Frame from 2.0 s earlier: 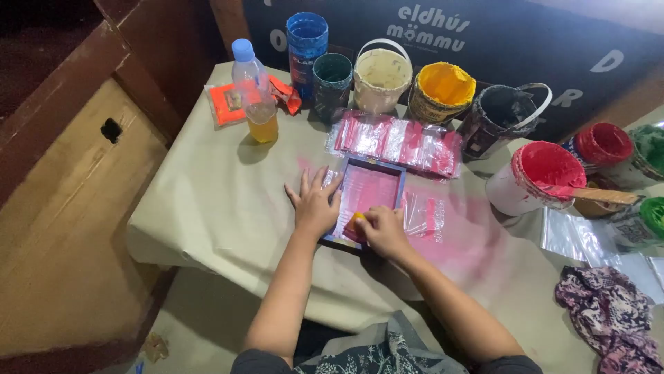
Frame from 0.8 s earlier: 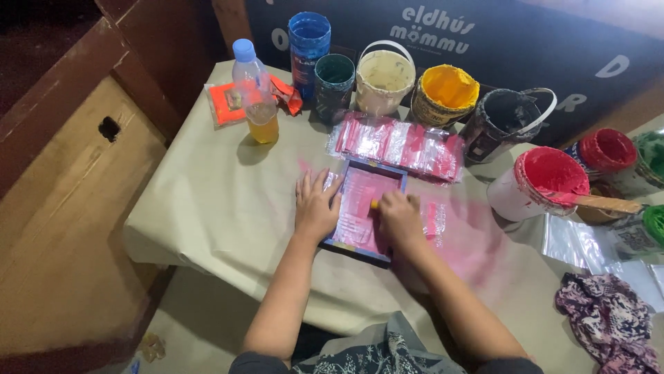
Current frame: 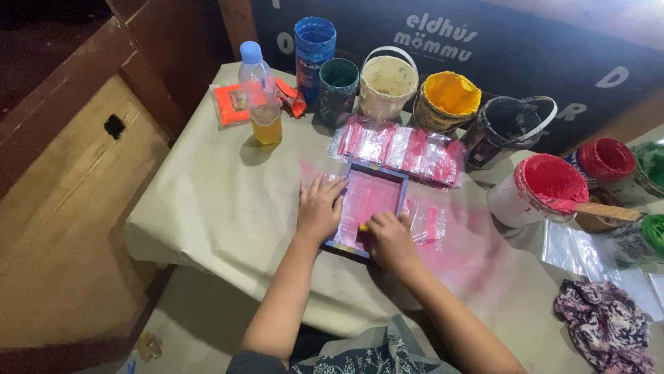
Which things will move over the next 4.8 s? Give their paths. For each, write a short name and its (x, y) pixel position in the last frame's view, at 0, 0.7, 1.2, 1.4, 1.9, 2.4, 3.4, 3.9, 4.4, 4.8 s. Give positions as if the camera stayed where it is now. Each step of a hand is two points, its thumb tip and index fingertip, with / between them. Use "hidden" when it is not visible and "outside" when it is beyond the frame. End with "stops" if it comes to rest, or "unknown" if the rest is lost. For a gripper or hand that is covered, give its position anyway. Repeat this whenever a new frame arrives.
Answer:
blue screen-printing frame with pink mesh: (365, 212) (365, 212) (365, 212) (365, 212) (365, 212) (367, 214) (366, 210) (365, 209) (362, 206) (342, 203)
small yellow squeegee: (363, 229) (373, 205) (384, 229) (391, 187) (382, 272) (434, 293) stops
clear plastic bag strip with pink stripes: (423, 223) (423, 223) (423, 223) (423, 223) (423, 223) (423, 226) (421, 221) (420, 220) (417, 221) (411, 217)
left hand: (340, 199)/(349, 183) (346, 189)/(355, 172) (345, 190)/(352, 169) (343, 190)/(350, 169) (344, 189)/(349, 169) (338, 203)/(324, 202) (337, 209)/(326, 214) (337, 208)/(326, 213) (332, 205)/(325, 211) (313, 200)/(304, 206)
right hand: (372, 237)/(368, 230) (369, 204)/(366, 196) (380, 221)/(377, 220) (389, 181)/(388, 180) (367, 252)/(359, 246) (423, 224)/(422, 216) (439, 229)/(442, 229) stops

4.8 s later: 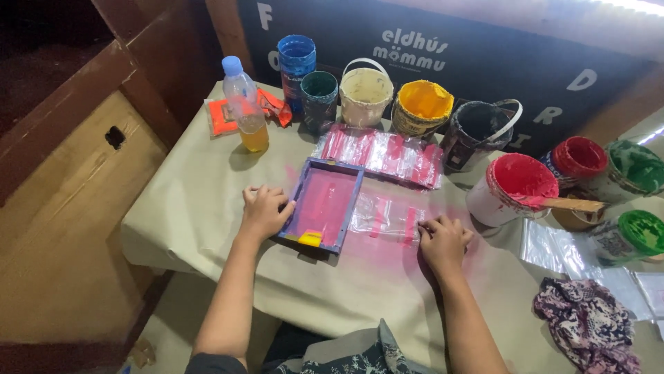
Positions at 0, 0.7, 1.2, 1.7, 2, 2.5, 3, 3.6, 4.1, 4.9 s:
small yellow squeegee: (310, 239) (310, 239) (310, 239) (310, 239) (310, 239) (251, 207) (240, 189) (216, 163) (254, 182) (283, 157)
left hand: (294, 202)/(286, 209) (286, 200)/(278, 207) (287, 198)/(277, 207) (287, 200)/(278, 206) (288, 201)/(277, 202) (286, 200)/(292, 186) stops
right hand: (419, 229)/(422, 229) (421, 231)/(424, 230) (420, 231)/(422, 229) (419, 230)/(422, 229) (425, 227)/(427, 218) (325, 250)/(317, 238) (318, 238)/(314, 235) (296, 228)/(293, 233) (325, 237)/(326, 241) (336, 187)/(332, 182)

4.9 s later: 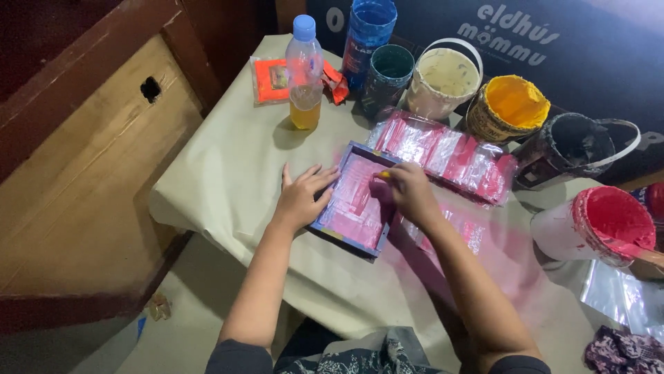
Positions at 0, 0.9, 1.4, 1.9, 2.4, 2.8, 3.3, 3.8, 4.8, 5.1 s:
small yellow squeegee: (383, 178) (365, 191) (384, 171) (363, 212) (361, 212) (369, 184) (367, 182) (388, 171) (360, 212) (373, 179)
right hand: (386, 183)/(383, 177) (367, 195)/(362, 190) (387, 174)/(384, 172) (365, 221)/(359, 218) (367, 219)/(359, 212) (372, 189)/(368, 188) (370, 185)/(364, 186) (395, 178)/(394, 176) (366, 219)/(364, 214) (379, 190)/(375, 187)

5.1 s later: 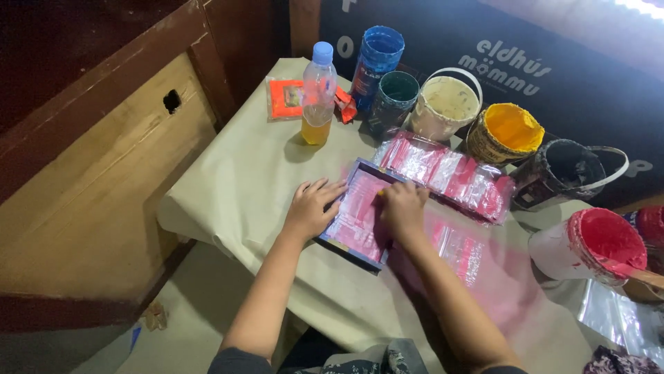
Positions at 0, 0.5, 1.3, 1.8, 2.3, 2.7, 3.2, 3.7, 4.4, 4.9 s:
small yellow squeegee: (379, 194) (380, 185) (369, 176) (357, 234) (372, 186) (366, 222) (380, 192) (374, 241) (380, 220) (376, 217)
right hand: (385, 205)/(381, 202) (387, 193)/(383, 187) (376, 182)/(371, 177) (364, 235)/(356, 233) (380, 189)/(374, 188) (373, 225)/(369, 221) (388, 197)/(380, 191) (383, 249)/(376, 242) (385, 224)/(383, 222) (375, 225)/(375, 223)

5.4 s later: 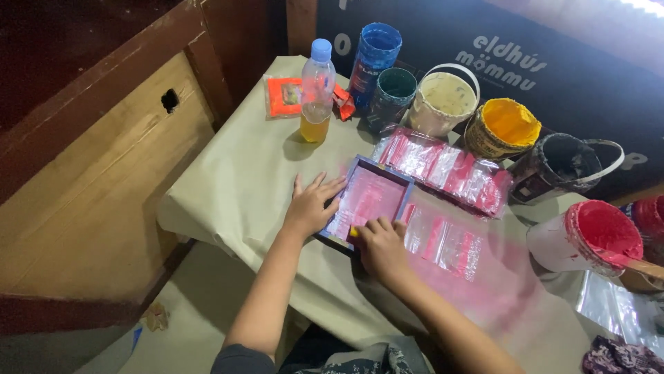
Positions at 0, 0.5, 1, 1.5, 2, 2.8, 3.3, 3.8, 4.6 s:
small yellow squeegee: (354, 233) (372, 203) (379, 186) (361, 225) (358, 210) (348, 217) (378, 182) (355, 239) (369, 216)
left hand: (338, 199)/(348, 184) (339, 200)/(347, 184) (338, 199)/(347, 184) (339, 199)/(348, 187) (346, 184)/(341, 184) (350, 183)/(342, 183) (346, 178)/(349, 170) (346, 178)/(356, 167) (348, 180)/(356, 166)
right hand: (358, 240)/(358, 232) (377, 210)/(374, 207) (383, 190)/(384, 189) (369, 237)/(368, 236) (362, 216)/(356, 215) (351, 222)/(351, 216) (383, 189)/(380, 184) (361, 247)/(358, 245) (376, 225)/(374, 227)

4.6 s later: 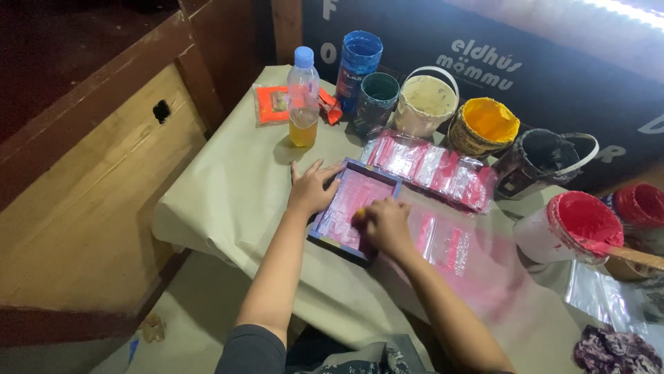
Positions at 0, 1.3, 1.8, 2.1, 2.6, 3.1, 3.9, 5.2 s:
small yellow squeegee: (360, 215) (346, 229) (338, 226) (355, 194) (345, 220) (330, 231) (341, 219) (349, 183)
right hand: (367, 224)/(365, 225) (355, 239)/(353, 238) (343, 234)/(343, 229) (358, 203)/(358, 203) (352, 228)/(348, 230) (335, 234)/(335, 234) (342, 228)/(340, 226) (354, 181)/(350, 182)

